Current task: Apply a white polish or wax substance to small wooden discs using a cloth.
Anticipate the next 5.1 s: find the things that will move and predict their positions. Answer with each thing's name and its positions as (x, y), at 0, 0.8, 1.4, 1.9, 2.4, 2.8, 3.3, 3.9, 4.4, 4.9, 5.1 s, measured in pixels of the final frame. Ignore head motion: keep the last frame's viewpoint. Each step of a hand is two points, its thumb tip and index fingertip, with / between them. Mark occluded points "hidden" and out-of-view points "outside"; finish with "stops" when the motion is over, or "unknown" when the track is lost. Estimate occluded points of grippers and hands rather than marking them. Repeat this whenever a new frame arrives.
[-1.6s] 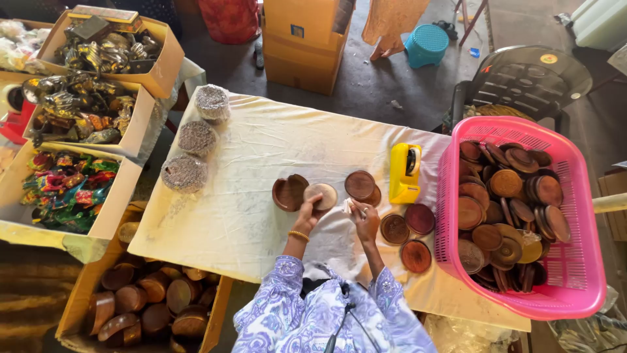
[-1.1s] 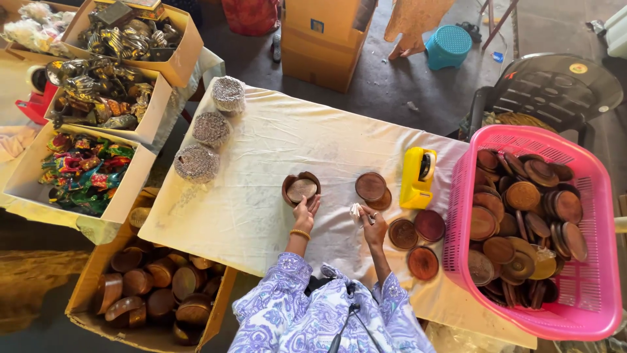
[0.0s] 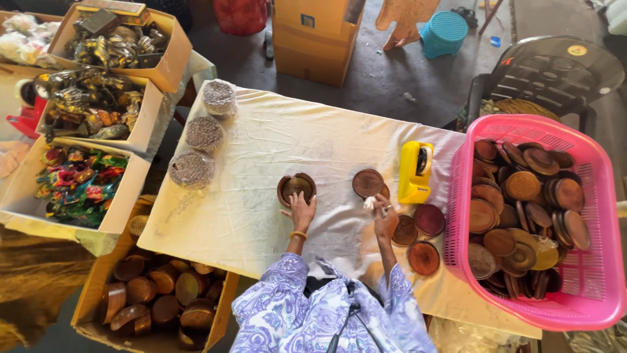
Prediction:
round wooden disc: (367, 182) (363, 184) (329, 180) (340, 188) (340, 184) (342, 191) (340, 179) (333, 178) (338, 180) (335, 176) (339, 193)
small white cloth: (370, 203) (362, 188) (329, 196) (347, 184) (337, 184) (345, 176) (333, 175) (337, 188) (338, 190) (335, 188) (350, 187)
left hand: (316, 196)/(301, 190) (330, 191)/(323, 187) (316, 173)/(336, 180) (326, 177)/(348, 180) (314, 177)/(342, 178) (330, 186)/(348, 187) (316, 178)/(340, 175) (312, 174)/(335, 172) (319, 177)/(337, 179) (314, 175)/(329, 173) (326, 179)/(338, 184)
right hand: (375, 202)/(377, 196) (361, 198)/(360, 182) (331, 202)/(326, 189) (359, 193)/(355, 177) (323, 208)/(330, 182) (334, 196)/(337, 175) (328, 201)/(334, 176) (334, 207)/(330, 193) (334, 208)/(331, 191) (335, 204)/(329, 193) (346, 198)/(341, 187)

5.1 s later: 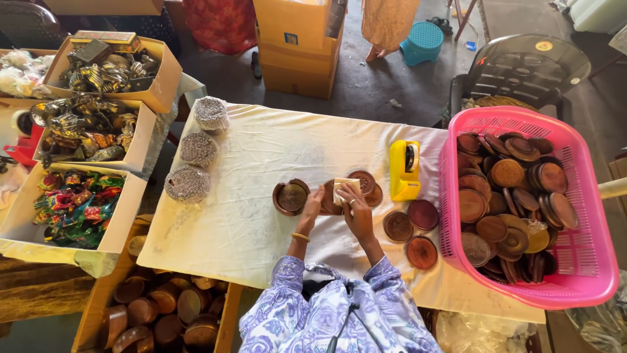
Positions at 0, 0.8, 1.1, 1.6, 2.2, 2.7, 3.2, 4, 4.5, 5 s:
round wooden disc: (334, 196) (339, 205) (339, 208) (341, 199) (336, 204) (338, 205) (340, 195) (337, 207) (337, 208) (332, 207)
small white cloth: (345, 189) (350, 195) (343, 198) (354, 191) (343, 195) (349, 196) (355, 199) (341, 197) (351, 200) (341, 196)
left hand: (321, 184)/(333, 189) (336, 195)/(334, 197) (339, 198)/(340, 193) (338, 199)/(333, 194) (339, 203)/(335, 197) (341, 203)/(335, 198) (337, 193)/(333, 190) (339, 206)/(339, 198) (335, 208)/(332, 204) (334, 208)/(331, 198)
right hand: (341, 200)/(336, 190) (355, 197)/(350, 184) (344, 197)/(340, 184) (359, 190)/(361, 180) (346, 195)/(342, 183) (352, 197)/(354, 182) (356, 198)/(357, 190) (342, 203)/(339, 187) (354, 199)/(353, 191) (342, 196)/(342, 183)

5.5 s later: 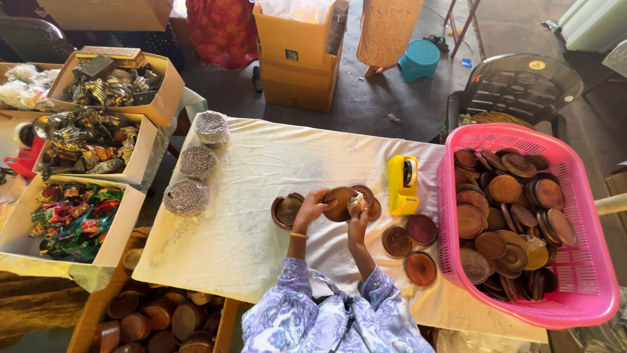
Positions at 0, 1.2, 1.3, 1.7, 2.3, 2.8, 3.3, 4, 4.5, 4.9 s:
round wooden disc: (340, 204) (341, 210) (341, 218) (337, 213) (341, 209) (338, 213) (341, 203) (333, 204) (332, 208) (325, 201)
small white cloth: (356, 203) (357, 209) (353, 207) (345, 202) (357, 207) (344, 204) (358, 206) (336, 196) (334, 195) (324, 202)
left hand: (337, 202)/(337, 195) (341, 207)/(338, 202) (338, 216)/(336, 213) (339, 211)/(335, 203) (340, 208)/(338, 201) (340, 214)/(337, 203) (338, 201)/(340, 194) (308, 192)/(341, 186) (310, 192)/(342, 190) (301, 192)/(338, 190)
right hand: (358, 201)/(357, 193) (357, 207)/(357, 199) (355, 205)/(356, 196) (347, 206)/(346, 190) (356, 205)/(358, 198) (347, 204)/(348, 192) (358, 204)/(358, 198) (335, 204)/(339, 186) (327, 204)/(329, 186) (316, 220)/(316, 199)

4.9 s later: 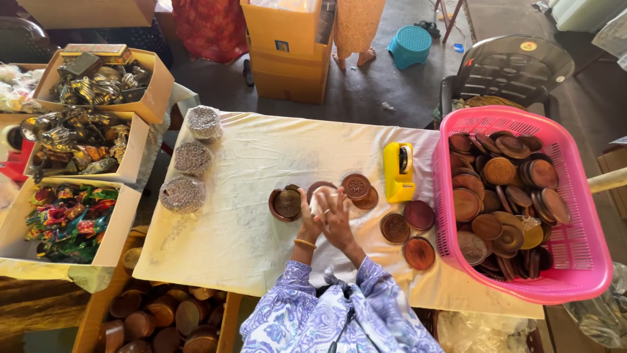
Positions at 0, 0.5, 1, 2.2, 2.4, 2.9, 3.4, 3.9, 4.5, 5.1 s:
round wooden disc: (321, 197) (319, 194) (322, 196) (328, 197) (330, 198) (323, 195) (331, 198) (331, 201) (338, 208) (340, 207)
small white cloth: (320, 198) (330, 195) (329, 200) (327, 197) (331, 189) (326, 202) (324, 200) (328, 196) (346, 195) (345, 191)
left hand: (297, 189)/(335, 185) (295, 187)/(322, 179) (301, 187)/(322, 181) (305, 188)/(335, 187) (306, 186)/(337, 183) (298, 185)/(328, 177) (302, 185)/(339, 189) (306, 188)/(337, 190) (313, 187)/(348, 192) (342, 206)/(348, 199)
right hand: (313, 216)/(313, 195) (325, 208)/(335, 184) (328, 211)/(324, 195) (321, 209)/(329, 187) (323, 207)/(330, 184) (326, 213)/(321, 201) (326, 211)/(320, 199) (326, 203)/(332, 190) (344, 192)/(347, 189) (343, 196)/(346, 185)

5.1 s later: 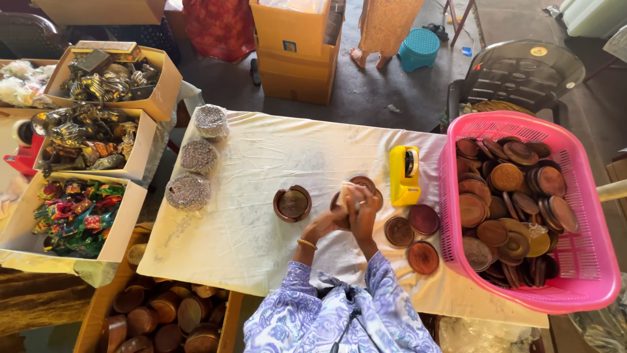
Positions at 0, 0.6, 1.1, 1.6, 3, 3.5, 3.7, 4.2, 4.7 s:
small white cloth: (348, 192) (332, 213) (357, 206) (341, 209) (356, 201) (358, 197) (352, 215) (340, 206) (353, 216)
left hand: (344, 207)/(350, 199) (343, 227)/(344, 218) (343, 228)/(345, 223) (346, 226)/(345, 219) (346, 217)/(343, 211) (344, 206)/(343, 197) (351, 207)/(346, 198) (341, 219)/(341, 215) (349, 208)/(343, 197)
right hand: (345, 197)/(348, 186) (336, 203)/(332, 203) (363, 193)/(351, 195) (336, 206)/(338, 203) (362, 198)/(352, 196) (358, 198)/(353, 191) (366, 201)/(353, 195) (339, 208)/(337, 196) (363, 202)/(356, 197)

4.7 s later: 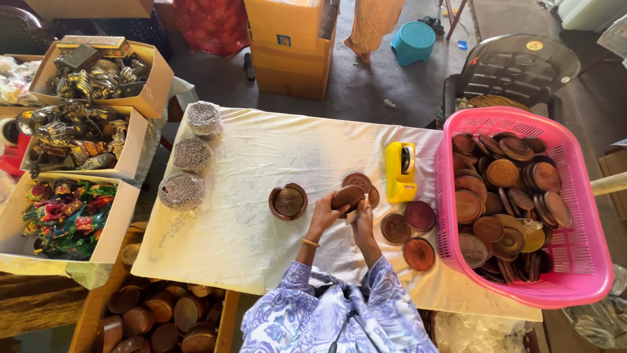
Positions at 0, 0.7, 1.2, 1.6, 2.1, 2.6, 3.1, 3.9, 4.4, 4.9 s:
round wooden disc: (347, 199) (341, 209) (346, 203) (341, 210) (344, 197) (322, 197) (337, 201) (332, 201) (336, 205) (334, 216)
small white cloth: (353, 214) (342, 199) (365, 194) (366, 195) (367, 197) (332, 209) (326, 201) (339, 190) (337, 201) (341, 204)
left hand: (349, 206)/(343, 195) (339, 215)/(341, 208) (347, 209)/(346, 197) (343, 216)/(346, 205) (345, 198)/(346, 187) (298, 187)/(329, 177) (323, 186)/(350, 187) (318, 187)/(338, 183) (325, 187)/(345, 190) (339, 212)/(339, 208)
right hand: (362, 200)/(355, 195) (345, 200)/(344, 192) (367, 194)/(360, 191) (353, 200)/(351, 193) (365, 198)/(359, 193) (329, 211)/(329, 198) (330, 210)/(327, 200) (343, 198)/(339, 183) (337, 198)/(336, 182) (343, 203)/(339, 193)

